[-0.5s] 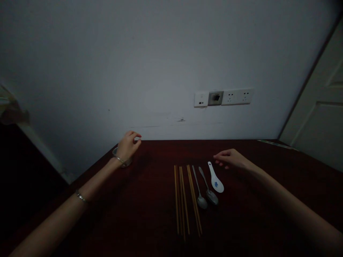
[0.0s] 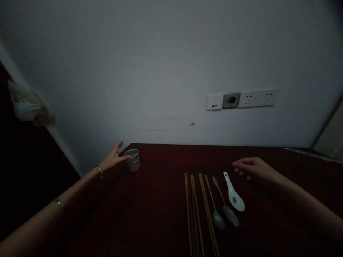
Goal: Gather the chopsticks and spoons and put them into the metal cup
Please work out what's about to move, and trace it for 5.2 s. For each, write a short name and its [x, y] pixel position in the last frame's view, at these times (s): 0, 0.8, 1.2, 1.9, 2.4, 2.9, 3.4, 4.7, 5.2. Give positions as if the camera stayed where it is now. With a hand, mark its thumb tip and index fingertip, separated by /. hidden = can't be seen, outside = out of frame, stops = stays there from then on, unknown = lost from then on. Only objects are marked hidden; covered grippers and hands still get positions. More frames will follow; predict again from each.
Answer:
metal cup: [133, 161] [143, 154] [189, 148] [205, 155] stops
pair of wooden chopsticks: [188, 213] [188, 213] [188, 213] [188, 213] [188, 213] [188, 213] [189, 212] [213, 162] [212, 163]
left hand: [130, 155]/[125, 142] [144, 152]/[137, 139] [190, 147]/[182, 132] [210, 156]/[200, 139] [196, 154]/[190, 145] [188, 178]/[182, 182] [191, 180]/[185, 180] [208, 140]/[206, 139] [209, 142]/[206, 141]
right hand: [234, 164]/[234, 168] [237, 164]/[236, 167] [238, 162]/[238, 166] [238, 163]/[237, 166] [238, 164]/[237, 166] [237, 164]/[235, 167] [237, 164]/[235, 166] [205, 154]/[200, 156] [205, 157]/[201, 160]

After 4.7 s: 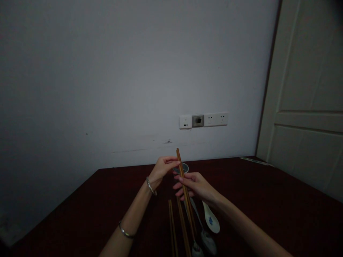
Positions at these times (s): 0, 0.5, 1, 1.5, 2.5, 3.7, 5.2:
pair of wooden chopsticks: [185, 188] [185, 190] [183, 191] [183, 192] [183, 192] [178, 152] [177, 161]
left hand: [181, 162]/[180, 161] [182, 165]/[179, 163] [182, 165]/[180, 163] [184, 166]/[181, 164] [184, 171]/[184, 168] [165, 157]/[166, 159] [165, 160]/[165, 162]
right hand: [179, 178]/[175, 180] [179, 182]/[176, 185] [178, 185]/[176, 190] [178, 187]/[176, 193] [181, 160]/[178, 156] [179, 127]/[179, 125] [174, 143]/[174, 140]

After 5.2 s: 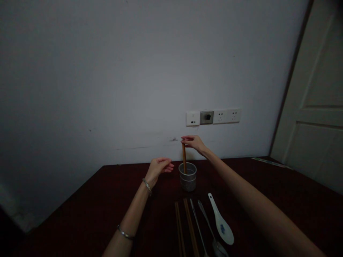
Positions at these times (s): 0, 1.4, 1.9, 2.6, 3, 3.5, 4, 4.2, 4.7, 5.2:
pair of wooden chopsticks: [184, 161] [189, 150] stops
pair of wooden chopsticks: [180, 233] [180, 233] outside [182, 246] [185, 210] [191, 198] [192, 198] [191, 199] [190, 198] [194, 198]
left hand: [172, 160]/[172, 162] [181, 211]/[173, 217] [182, 215]/[177, 216] [182, 206]/[176, 205] [181, 171]/[178, 177] [190, 167]/[186, 171] [195, 168]/[192, 167] [193, 167]/[191, 167] [193, 170]/[194, 166] [195, 172]/[196, 169]
right hand: [182, 142]/[181, 139] [209, 170]/[205, 166] [213, 191]/[207, 186] [207, 191]/[202, 188] [188, 194]/[185, 186] [188, 190]/[183, 190] [189, 192]/[182, 188] [195, 194]/[186, 186] [194, 162]/[188, 155] [195, 164]/[190, 160]

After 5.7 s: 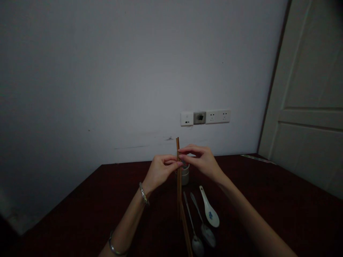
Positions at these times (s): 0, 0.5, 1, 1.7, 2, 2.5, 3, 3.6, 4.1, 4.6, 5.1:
pair of wooden chopsticks: [179, 186] [175, 189] [170, 165] [178, 146] [178, 153] [178, 154] [177, 154] [181, 154] stops
left hand: [183, 163]/[185, 161] [182, 162]/[183, 159] [175, 153]/[174, 149] [162, 147]/[162, 148] [163, 148]/[163, 150] [165, 149]/[165, 151] [166, 150]/[167, 151] [170, 157]/[170, 162] [183, 192]/[175, 200] unknown
right hand: [182, 157]/[178, 152] [178, 155]/[178, 156] [178, 136]/[178, 137] [180, 127]/[182, 128] [179, 138]/[181, 139] [179, 140]/[181, 141] [178, 143]/[180, 142] [187, 149]/[188, 147] [202, 171]/[200, 168] [202, 179]/[199, 177] [200, 179]/[197, 177]

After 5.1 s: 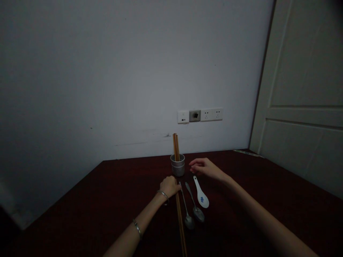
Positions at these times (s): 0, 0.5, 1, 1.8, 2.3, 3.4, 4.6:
pair of wooden chopsticks: [181, 219] [175, 178] [176, 172] [174, 168] [173, 168] [170, 134] [174, 148]
left hand: [179, 186]/[175, 185] [173, 151]/[170, 155] [175, 149]/[172, 152] [175, 147]/[175, 146] [176, 149]/[177, 147] [169, 119]/[168, 119] [175, 138]/[174, 139]
right hand: [192, 167]/[190, 166] [177, 167]/[174, 165] [173, 163]/[171, 165] [180, 151]/[176, 147] [174, 142]/[171, 140] [201, 144]/[198, 143] [197, 149]/[195, 149]

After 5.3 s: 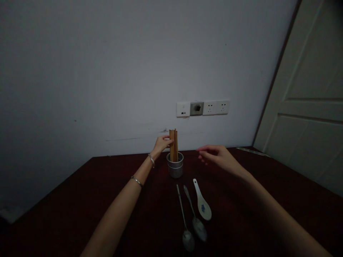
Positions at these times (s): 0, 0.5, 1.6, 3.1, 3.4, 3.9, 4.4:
long thin-handled metal spoon: [184, 218] [184, 218] [184, 220] [185, 195] [184, 191] [172, 147] [168, 138]
left hand: [174, 140]/[172, 138] [167, 143]/[165, 142] [182, 203]/[179, 202] [186, 180]/[182, 185] [186, 176]/[180, 178] [174, 134]/[175, 134] [170, 128]/[169, 129]
right hand: [201, 153]/[197, 152] [201, 155]/[198, 155] [200, 166]/[196, 166] [187, 169]/[183, 157] [185, 166]/[183, 154] [173, 130]/[172, 121] [174, 123]/[172, 114]

